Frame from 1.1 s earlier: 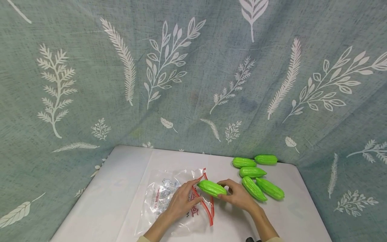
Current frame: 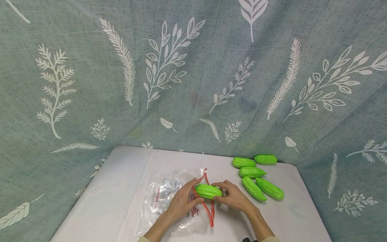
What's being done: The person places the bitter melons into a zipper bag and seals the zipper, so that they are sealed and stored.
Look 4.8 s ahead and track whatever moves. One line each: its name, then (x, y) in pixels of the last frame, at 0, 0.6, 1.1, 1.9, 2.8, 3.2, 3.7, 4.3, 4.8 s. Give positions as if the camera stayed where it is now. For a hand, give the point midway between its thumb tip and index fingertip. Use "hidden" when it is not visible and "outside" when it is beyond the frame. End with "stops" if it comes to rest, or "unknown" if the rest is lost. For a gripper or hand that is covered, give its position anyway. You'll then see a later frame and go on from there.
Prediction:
green bitter melon: (208, 192) (205, 195) (204, 196) (202, 195) stops
right hand: (204, 190) (204, 191) (204, 193) (203, 193) (203, 195) (202, 195) (201, 196) (203, 196) (213, 191)

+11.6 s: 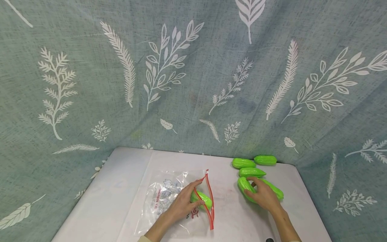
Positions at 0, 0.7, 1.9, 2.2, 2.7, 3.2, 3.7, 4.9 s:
green bitter melon: (248, 189) (247, 189) (245, 190) (245, 189) (245, 190) (243, 189) (242, 191) (239, 191)
right hand: (237, 183) (236, 183) (234, 184) (234, 184) (234, 184) (233, 184) (231, 186) (229, 186)

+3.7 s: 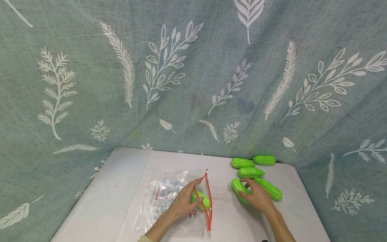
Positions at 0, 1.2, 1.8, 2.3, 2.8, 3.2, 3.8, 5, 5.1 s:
green bitter melon: (241, 191) (238, 191) (237, 191) (236, 190) (235, 191) (235, 191) (237, 193) (233, 193) (232, 193)
right hand: (231, 185) (228, 185) (227, 185) (226, 185) (225, 185) (225, 186) (227, 187) (223, 187) (222, 187)

